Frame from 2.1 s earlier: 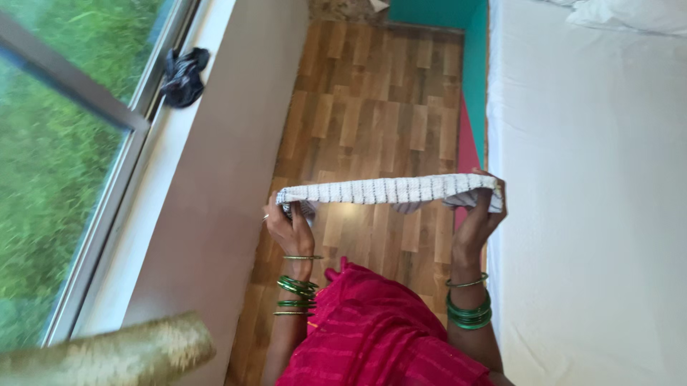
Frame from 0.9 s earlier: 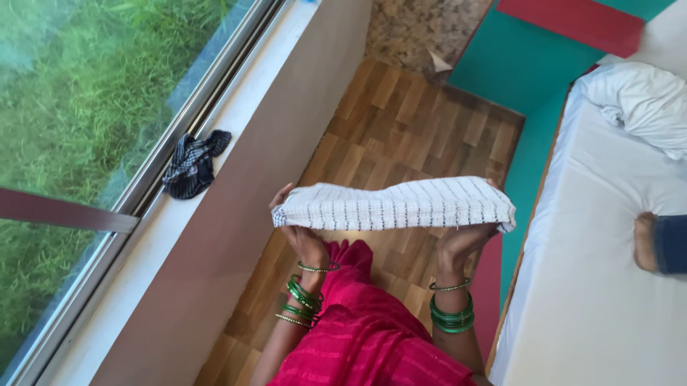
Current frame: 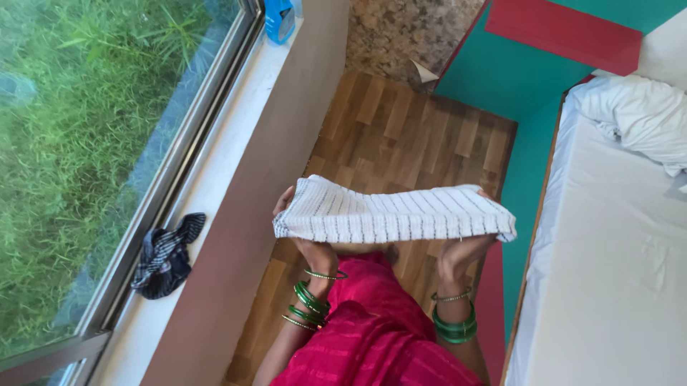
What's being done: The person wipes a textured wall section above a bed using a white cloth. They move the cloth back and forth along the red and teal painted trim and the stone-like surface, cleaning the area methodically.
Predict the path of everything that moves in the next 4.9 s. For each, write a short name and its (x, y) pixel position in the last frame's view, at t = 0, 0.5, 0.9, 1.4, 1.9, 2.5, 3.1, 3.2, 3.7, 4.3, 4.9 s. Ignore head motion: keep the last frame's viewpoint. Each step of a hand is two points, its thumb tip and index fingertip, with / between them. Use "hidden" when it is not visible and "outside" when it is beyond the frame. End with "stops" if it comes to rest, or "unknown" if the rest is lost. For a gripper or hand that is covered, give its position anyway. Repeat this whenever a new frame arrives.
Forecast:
white striped cloth: (394, 217) (382, 186) (399, 193) (398, 194) (420, 203) (562, 113) outside outside outside outside outside
left hand: (302, 207)/(291, 190) (303, 194)/(274, 177) (293, 197)/(279, 177) (298, 180)/(296, 158) (337, 178)/(307, 162) (468, 105)/(461, 86) outside outside outside outside outside
right hand: (493, 209)/(482, 195) (490, 185)/(493, 160) (504, 178)/(491, 156) (495, 187)/(484, 167) (522, 223)/(512, 195) (615, 150)/(667, 134) outside outside outside outside outside

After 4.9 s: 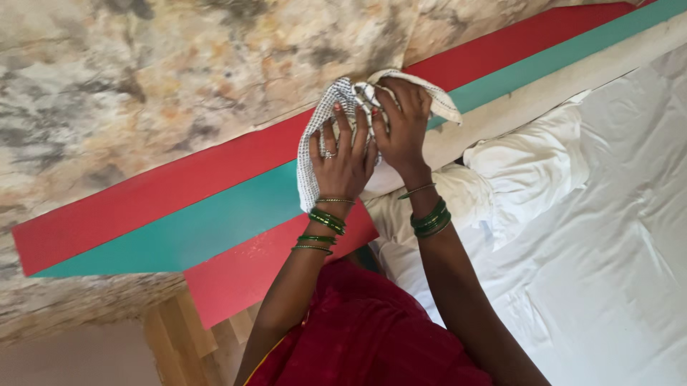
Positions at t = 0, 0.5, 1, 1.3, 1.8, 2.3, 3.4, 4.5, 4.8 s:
white striped cloth: (363, 109) (401, 119) (388, 115) (383, 77) (397, 81) (415, 78) (393, 101) (419, 137) (450, 103)
left hand: (372, 137)/(357, 108) (397, 151)/(396, 125) (389, 143)/(371, 117) (372, 93)/(358, 75) (404, 102)/(383, 91) (433, 107)/(410, 82) (398, 126)/(378, 108) (423, 153)/(406, 132) (443, 113)/(426, 88)
right hand: (375, 111)/(375, 88) (418, 124)/(418, 102) (410, 121)/(402, 99) (407, 81)/(400, 51) (418, 80)/(412, 53) (426, 81)/(424, 57) (414, 102)/(410, 80) (425, 142)/(426, 121) (465, 96)/(463, 73)

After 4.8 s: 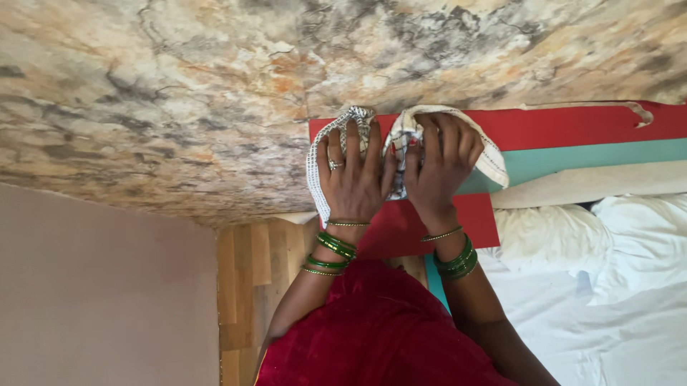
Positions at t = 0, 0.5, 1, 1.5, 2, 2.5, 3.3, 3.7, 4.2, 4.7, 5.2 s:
white striped cloth: (396, 145) (348, 151) (352, 145) (315, 151) (384, 122) (398, 95) (385, 122) (329, 149) (332, 155) (329, 151) (340, 142)
left hand: (387, 153)/(372, 121) (354, 166)/(338, 149) (342, 148)/(339, 126) (291, 157)/(288, 140) (375, 141)/(366, 109) (398, 132)/(386, 87) (380, 162)/(377, 122) (312, 172)/(323, 149) (310, 191)/(332, 172) (299, 183)/(317, 160) (319, 180)/(330, 156)
right hand: (412, 142)/(421, 116) (357, 167)/(358, 133) (367, 143)/(370, 111) (318, 171)/(312, 123) (384, 139)/(395, 114) (391, 115)/(403, 105) (384, 135)/(397, 125) (304, 160)/(314, 154) (305, 166)/(324, 158) (317, 154)/(321, 158) (335, 153)/(364, 133)

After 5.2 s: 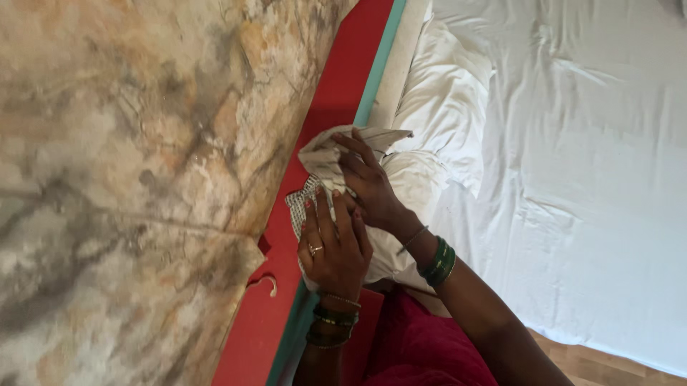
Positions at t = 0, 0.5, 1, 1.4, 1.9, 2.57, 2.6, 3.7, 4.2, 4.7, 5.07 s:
white striped cloth: (326, 180) (334, 123) (330, 173) (357, 263) (411, 336) (427, 343) (426, 343) (393, 250) (390, 264) (384, 255) (379, 245)
left hand: (354, 209)/(335, 190) (365, 182)/(330, 125) (318, 217)/(290, 179) (345, 297)/(317, 270) outside/(375, 351) outside/(386, 366) outside/(382, 365) (390, 269)/(359, 244) (385, 300)/(354, 269) (383, 298)/(363, 263) (393, 296)/(377, 262)
right hand: (334, 190)/(325, 159) (346, 110)/(336, 86) (326, 124)/(318, 106) (351, 217)/(344, 195) (418, 301)/(392, 280) (442, 309)/(402, 297) (442, 309)/(401, 298) (395, 249)/(375, 197) (388, 247)/(367, 199) (379, 238)/(372, 175) (376, 234)/(376, 176)

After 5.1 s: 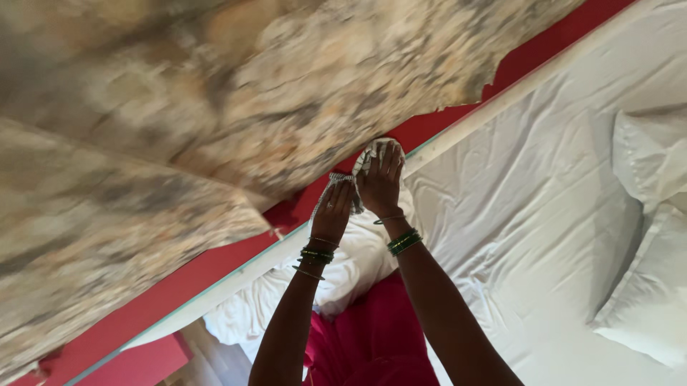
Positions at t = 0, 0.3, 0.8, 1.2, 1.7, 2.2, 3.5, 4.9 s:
white striped cloth: (356, 178) (354, 183) (353, 182) (353, 177) (350, 177) (361, 174) (361, 195) (371, 187)
left hand: (346, 207)/(350, 185) (339, 207)/(346, 184) (335, 217)/(345, 187) (332, 214)/(346, 184) (325, 210)/(340, 189) (336, 207)/(349, 188) (342, 223)/(361, 194) (352, 226)/(350, 194)
right hand: (359, 172)/(378, 145) (358, 174)/(380, 152) (355, 175)/(379, 153) (356, 173)/(382, 151) (355, 173)/(377, 159) (358, 178)/(390, 166) (361, 194)/(350, 182) (374, 188)/(395, 184)

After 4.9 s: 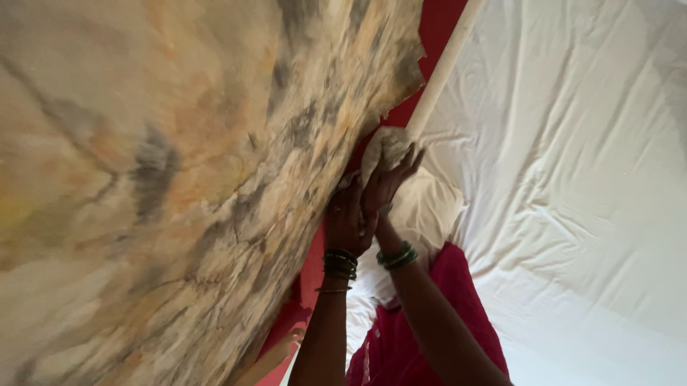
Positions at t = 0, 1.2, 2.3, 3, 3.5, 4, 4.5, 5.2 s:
white striped cloth: (375, 161) (404, 156) (432, 154) (408, 125) (425, 105) (437, 105) (461, 103) (466, 89)
left hand: (376, 214)/(356, 179) (384, 194)/(396, 162) (409, 197)/(415, 164) (402, 159)/(405, 140) (415, 151)/(420, 122) (417, 145)/(419, 109) (462, 135)/(423, 111) (464, 130)/(424, 122)
right hand: (379, 161)/(399, 145) (412, 143)/(424, 119) (437, 132)/(434, 111) (407, 110)/(413, 79) (432, 99)/(430, 65) (443, 104)/(435, 71) (470, 99)/(454, 75) (470, 76)/(459, 61)

